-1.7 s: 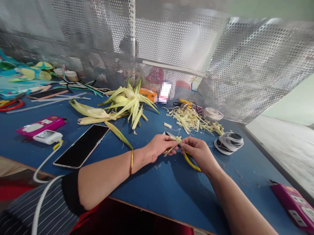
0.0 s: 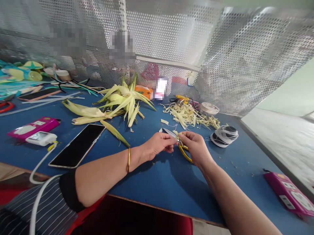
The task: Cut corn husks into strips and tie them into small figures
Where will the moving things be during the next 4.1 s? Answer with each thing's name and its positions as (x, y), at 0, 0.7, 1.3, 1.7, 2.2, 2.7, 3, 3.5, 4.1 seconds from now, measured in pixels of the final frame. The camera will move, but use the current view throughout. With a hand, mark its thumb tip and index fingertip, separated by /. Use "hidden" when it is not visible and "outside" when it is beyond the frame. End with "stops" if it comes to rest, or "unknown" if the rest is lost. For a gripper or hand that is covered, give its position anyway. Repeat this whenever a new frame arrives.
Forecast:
small knotted corn husk figure: (178, 138) (176, 137) (172, 130) (175, 132) (170, 134) (172, 136) (170, 137) (174, 141) (175, 141)
left hand: (182, 140)/(177, 145) (177, 139)/(175, 146) (177, 132)/(175, 133) (178, 134)/(175, 133) (178, 133)/(174, 137) (176, 130)/(175, 135) (175, 129)/(174, 134) (181, 135)/(178, 139) (181, 135)/(178, 140)
right hand: (176, 133)/(178, 140) (175, 133)/(177, 141) (174, 135)/(175, 137) (171, 138)/(177, 147) (166, 141)/(168, 150) (169, 142)/(172, 151) (170, 142)/(174, 150) (178, 136)/(174, 133) (180, 134)/(176, 134)

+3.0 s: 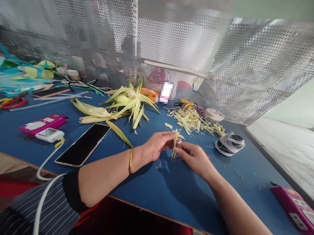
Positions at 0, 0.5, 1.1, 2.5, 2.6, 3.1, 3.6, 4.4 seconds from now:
small knotted corn husk figure: (176, 141) (180, 146) (180, 146) (177, 136) (176, 132) (178, 137) (173, 134) (176, 133)
left hand: (181, 134)/(179, 138) (187, 140)/(183, 144) (188, 141)/(184, 145) (182, 138)/(179, 138) (180, 135)/(179, 135) (180, 131)/(178, 136) (178, 132)/(173, 133) (180, 141)/(177, 142)
right hand: (175, 146)/(179, 155) (184, 141)/(180, 137) (187, 139)/(182, 139) (190, 133)/(186, 137) (183, 137)/(181, 140) (174, 143)/(178, 153) (174, 146)/(174, 149) (179, 144)/(179, 147)

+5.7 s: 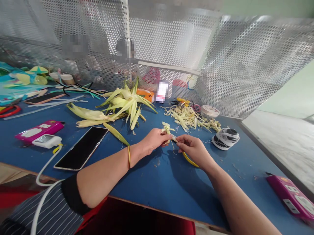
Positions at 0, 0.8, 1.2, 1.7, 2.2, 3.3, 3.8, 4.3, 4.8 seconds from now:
small knotted corn husk figure: (167, 132) (169, 133) (170, 135) (170, 136) (170, 136) (171, 144) (169, 133) (167, 130) (174, 141)
left hand: (179, 136)/(169, 140) (178, 136)/(171, 142) (178, 137)/(172, 143) (180, 143)/(174, 145) (181, 141)/(173, 145) (180, 138)/(174, 145) (176, 135)/(172, 136) (175, 133)/(169, 134) (181, 148)/(175, 148)
right hand: (176, 143)/(175, 142) (177, 140)/(177, 144) (175, 144)/(176, 148) (177, 141)/(177, 145) (176, 143)/(176, 147) (173, 146)/(177, 153) (173, 145)/(177, 152) (177, 144)/(183, 158) (174, 141)/(175, 141)

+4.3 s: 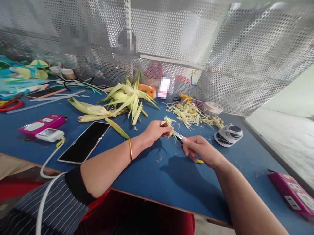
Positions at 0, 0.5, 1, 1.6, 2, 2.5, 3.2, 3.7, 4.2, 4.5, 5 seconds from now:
small knotted corn husk figure: (169, 126) (177, 137) (180, 137) hidden hidden hidden hidden hidden hidden hidden hidden
scissors with yellow and red handles: (184, 140) (184, 140) (184, 140) (184, 140) (184, 141) (175, 143) (200, 122) (194, 140) (196, 122) (191, 122) (187, 106)
left hand: (177, 128)/(170, 130) (183, 144)/(177, 143) (183, 145)/(180, 145) (174, 126)/(170, 128) (162, 117)/(159, 118) (157, 111)/(156, 112) (163, 117)/(162, 119) (162, 150)/(163, 152) (156, 144)/(157, 149) (158, 150)/(158, 155) (157, 150)/(157, 154)
right hand: (179, 139)/(185, 154) (176, 137)/(177, 137) (178, 137)/(182, 140) (189, 127)/(187, 127) (194, 148)/(190, 141) (180, 148)/(175, 141) (195, 130)/(192, 131) (195, 147)/(190, 138) (194, 127)/(190, 126) (189, 129)/(187, 127) (184, 109)/(182, 112)

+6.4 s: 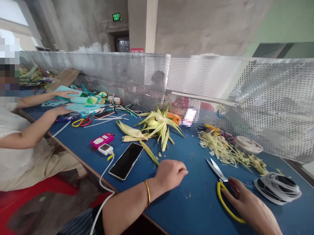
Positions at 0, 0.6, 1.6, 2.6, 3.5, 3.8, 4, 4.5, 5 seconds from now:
scissors with yellow and red handles: (225, 183) (226, 180) (229, 178) stops
pointed corn husk leaf: (165, 140) (167, 134) (205, 165) (190, 158) (192, 157) (196, 159) (197, 158) (203, 153) (201, 148)
left hand: (186, 171)/(185, 173) (165, 144)/(165, 146) (209, 168)/(205, 162) (195, 152)/(193, 156) (195, 151)/(191, 156) (199, 154)/(196, 158) (199, 151)/(196, 157) (209, 163)/(206, 161) (200, 157)/(199, 158)
right hand: (222, 186)/(226, 180) (226, 181)/(230, 178) (210, 156)/(211, 163) (213, 165)/(213, 174) (234, 150)/(224, 151) (197, 164)/(196, 170) (197, 166)/(197, 170) (206, 162)/(211, 169) (201, 164)/(205, 169)

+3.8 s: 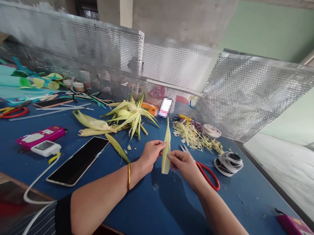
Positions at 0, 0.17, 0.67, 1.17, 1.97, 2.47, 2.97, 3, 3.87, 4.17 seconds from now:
pointed corn husk leaf: (166, 149) (167, 149) (174, 142) (172, 138) stops
left hand: (169, 143)/(167, 148) (169, 140)/(167, 148) (178, 152)/(176, 150) (170, 147)/(169, 148) (175, 153)/(175, 152) (173, 153)/(173, 152) (174, 152)/(173, 152) stops
right hand: (166, 155)/(166, 161) (166, 157)/(167, 161) (175, 151)/(179, 157) (170, 154)/(174, 158) (172, 152)/(174, 156) (171, 153)/(172, 156) (170, 153)/(172, 155) (170, 153)/(172, 155) (172, 157)/(171, 157) (172, 155)/(171, 155)

